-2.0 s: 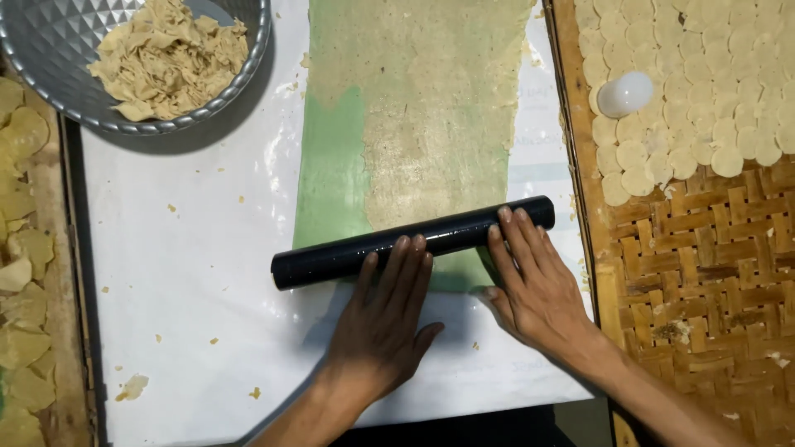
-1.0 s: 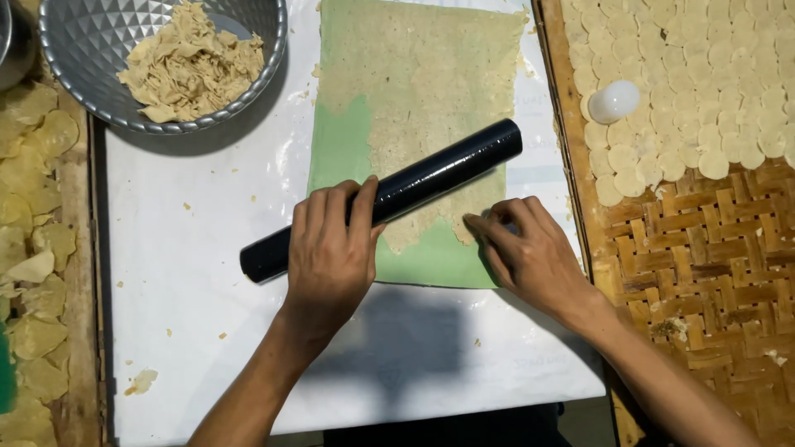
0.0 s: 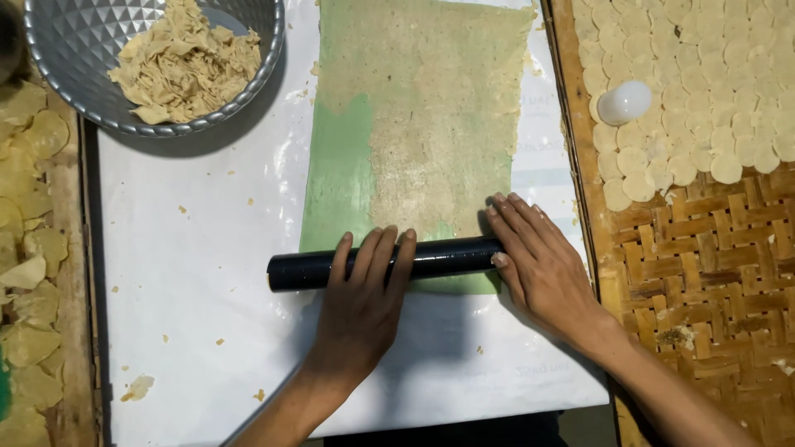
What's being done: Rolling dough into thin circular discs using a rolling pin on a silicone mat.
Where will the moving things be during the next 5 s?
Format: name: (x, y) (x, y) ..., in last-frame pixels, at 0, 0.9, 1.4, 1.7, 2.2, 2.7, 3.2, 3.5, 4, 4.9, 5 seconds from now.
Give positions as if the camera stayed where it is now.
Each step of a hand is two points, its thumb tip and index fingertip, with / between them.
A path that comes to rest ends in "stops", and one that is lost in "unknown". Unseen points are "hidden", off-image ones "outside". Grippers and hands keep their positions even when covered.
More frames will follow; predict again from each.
black rolling pin: (407, 261) (399, 243) (396, 212) (402, 262) (401, 283) (336, 175) (336, 173) (339, 168) (338, 179) (369, 207) (394, 216)
light green mat with dough sheet: (415, 142) (415, 142) (415, 142) (415, 142) (411, 160) (432, 156) (414, 165) stops
small lump of dough: hidden hidden hidden hidden hidden hidden hidden (178, 34) (391, 128) (469, 258) (469, 258)
left hand: (379, 281)/(410, 234) (420, 236)/(386, 180) (411, 162)/(371, 100) (415, 286)/(391, 232) (402, 294)/(385, 266) (346, 196)/(320, 166) (318, 194)/(313, 167) (335, 192)/(315, 166) (338, 201)/(317, 171) (373, 234)/(344, 195) (397, 247)/(373, 201)
right hand: (496, 255)/(488, 210) (485, 217)/(499, 152) (488, 152)/(496, 93) (478, 282)/(504, 218) (461, 319)/(471, 307) (510, 310)/(529, 250) (166, 59)/(199, 34) (219, 47)/(203, 11) (402, 114)/(385, 97) (530, 283)/(534, 252) (518, 284)/(514, 264)

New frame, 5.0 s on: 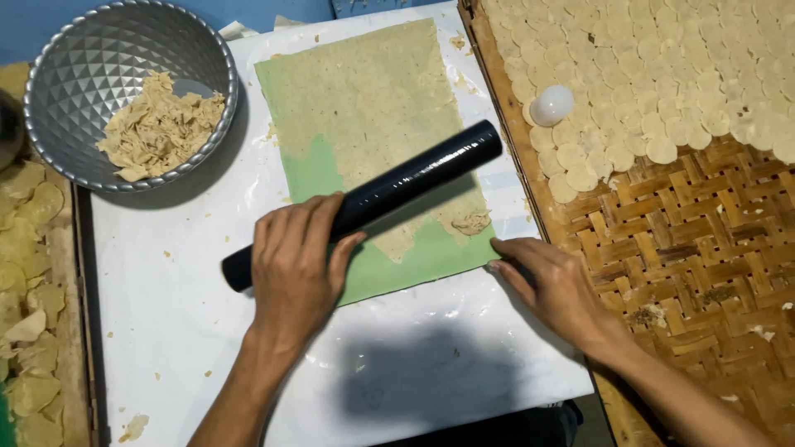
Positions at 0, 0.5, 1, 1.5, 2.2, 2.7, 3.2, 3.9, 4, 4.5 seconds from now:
black rolling pin: (363, 206) (398, 243) (389, 224) (388, 193) (393, 179) (403, 220) (405, 252) (417, 280) (413, 277) (420, 294)
light green mat with dough sheet: (373, 159) (350, 144) stops
left hand: (369, 235)/(341, 194) (397, 258)/(400, 222) (400, 223)/(381, 173) (392, 153)/(372, 99) (407, 197)/(389, 153) (422, 237)/(397, 206) (423, 252)/(390, 194) (412, 328)/(417, 288) (428, 315)/(414, 268) (429, 304)/(398, 254)
right hand: (497, 266)/(491, 247) (476, 210)/(470, 172) (457, 175)/(457, 132) (458, 115)/(468, 68) (470, 72)/(475, 58) (438, 160)/(452, 124) (454, 241)/(467, 183) (484, 310)/(479, 265) (487, 279)/(479, 250) (473, 294)/(479, 239)

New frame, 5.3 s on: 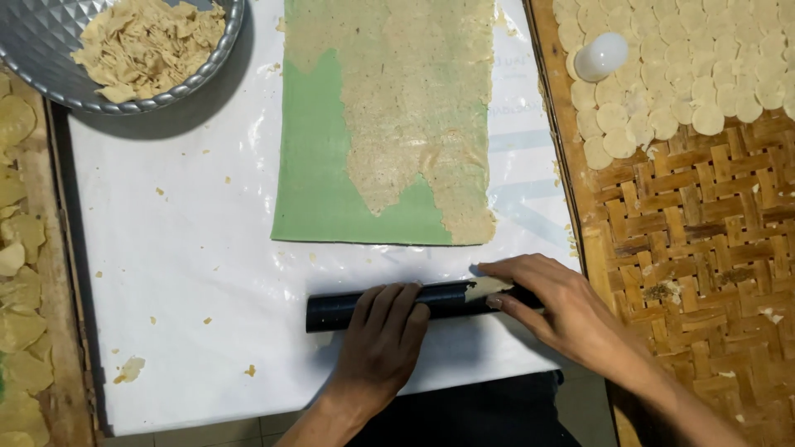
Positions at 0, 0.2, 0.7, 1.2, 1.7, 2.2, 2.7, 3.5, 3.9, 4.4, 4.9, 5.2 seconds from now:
black rolling pin: (441, 302) (442, 302) (412, 258) (385, 197) (394, 239) (403, 273) (370, 206) (384, 291) (386, 293) (354, 227) (335, 236) (335, 237)
light green mat with dough sheet: (386, 93) (386, 93) (386, 93) (386, 93) (386, 93) (386, 93) (386, 93) (386, 93) (386, 93) (407, 62) (399, 57) (401, 59)
flat dough scrap: (487, 289) (491, 285) (531, 188) (537, 184) (543, 178) stops
left hand: (413, 315)/(422, 310) (417, 317)/(422, 314) (382, 271)/(397, 259) (400, 215)/(371, 169) (408, 279)/(392, 225) (409, 288)/(398, 252) (371, 223)/(362, 184) (411, 312)/(389, 279) (403, 317)/(363, 262) (399, 268)/(388, 211) (370, 256)/(373, 207) (369, 257)/(371, 210)
right hand: (496, 303)/(482, 267) (493, 293)/(476, 271) (551, 191)/(545, 164) (456, 148)/(459, 103) (474, 255)/(489, 193) (495, 286)/(496, 252) (438, 142)/(449, 105) (495, 334)/(490, 284) (551, 263)/(532, 238) (513, 215)/(510, 175) (495, 192)/(492, 184) (503, 174)/(490, 171)

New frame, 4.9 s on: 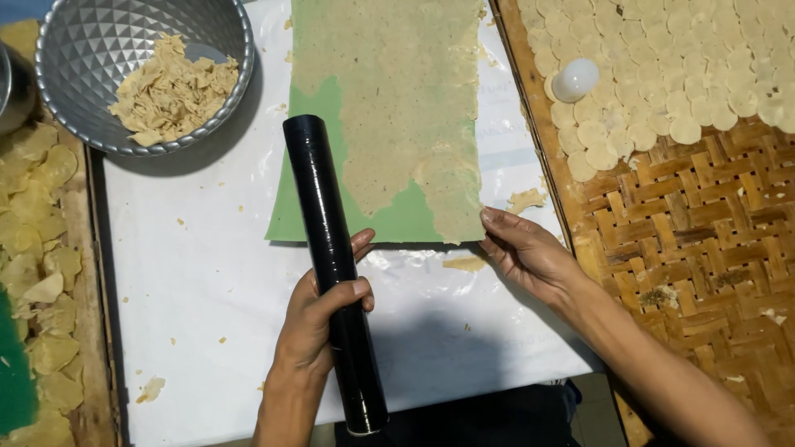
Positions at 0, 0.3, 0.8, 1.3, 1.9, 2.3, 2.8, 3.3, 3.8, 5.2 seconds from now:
black rolling pin: (333, 268) (333, 269) (330, 270) (336, 271) (373, 295) (382, 300) (384, 301) (391, 304) (379, 296) (386, 235)
light green mat with dough sheet: (383, 109) (385, 111) (385, 112) (387, 115) (378, 137) (374, 142) (370, 143) (376, 147) (353, 150) (353, 150)
flat dough scrap: (525, 200) (525, 200) (519, 208) (512, 229) (503, 256) (438, 211) (424, 211) (427, 215) (431, 217) hidden
left hand: (364, 286)/(369, 240) (364, 287)/(368, 243) (360, 289)/(365, 244) (365, 290)/(371, 250) (400, 310)/(404, 271) (412, 314)/(411, 272) (413, 320)/(413, 273) (423, 325)/(423, 277) (397, 293)/(394, 291) (401, 258)/(411, 218)
right hand: (488, 222)/(485, 214) (492, 204)/(481, 203) (525, 208)/(527, 181) (481, 267)/(480, 235) (516, 270)/(523, 250) (479, 225)/(440, 191) (460, 237)/(426, 198) (470, 245)/(434, 205) (466, 268)/(435, 211) (458, 240)/(458, 180)

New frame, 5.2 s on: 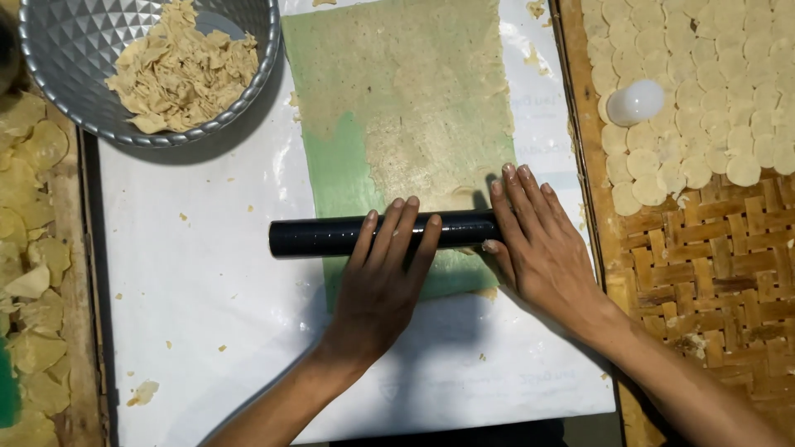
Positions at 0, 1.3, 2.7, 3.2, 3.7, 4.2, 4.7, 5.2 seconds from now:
black rolling pin: (410, 231) (418, 215) (418, 284) (417, 212) (427, 244) (438, 282) (427, 265) (413, 203)
left hand: (423, 256)/(439, 217) (436, 220)/(422, 172) (411, 293)/(421, 282) (413, 229)/(416, 202) (442, 240)/(407, 181) (433, 322)/(437, 282) (398, 267)/(423, 233) (416, 176)/(385, 121)
right hand: (483, 243)/(489, 181) (499, 212)/(499, 155) (489, 278)/(490, 234) (470, 172)/(477, 135) (471, 235)/(489, 166) (506, 333)/(499, 274) (514, 231)/(504, 209) (457, 154)/(463, 99)

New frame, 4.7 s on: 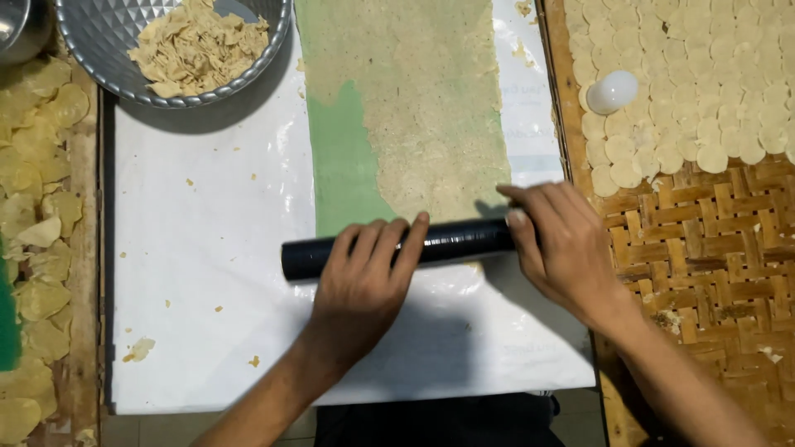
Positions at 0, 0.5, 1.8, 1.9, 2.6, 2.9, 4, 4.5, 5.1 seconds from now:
black rolling pin: (425, 246) (412, 185) (443, 303) (436, 300) (452, 319) (443, 330) (432, 283) (433, 242) (452, 301)
left hand: (395, 247)/(421, 214) (415, 157)/(385, 101) (431, 325)/(415, 290) (408, 314)/(404, 286) (421, 322)/(434, 305) (404, 331)/(421, 312) (410, 292)/(420, 259) (444, 273)/(408, 200) (448, 323)/(423, 284)
right hand: (512, 213)/(503, 192) (457, 136)/(464, 80) (533, 319)/(548, 281) (577, 307)/(560, 283) (489, 320)/(471, 300) (501, 284)/(481, 261) (509, 224)/(494, 193) (491, 211)/(496, 161) (527, 322)/(526, 283)

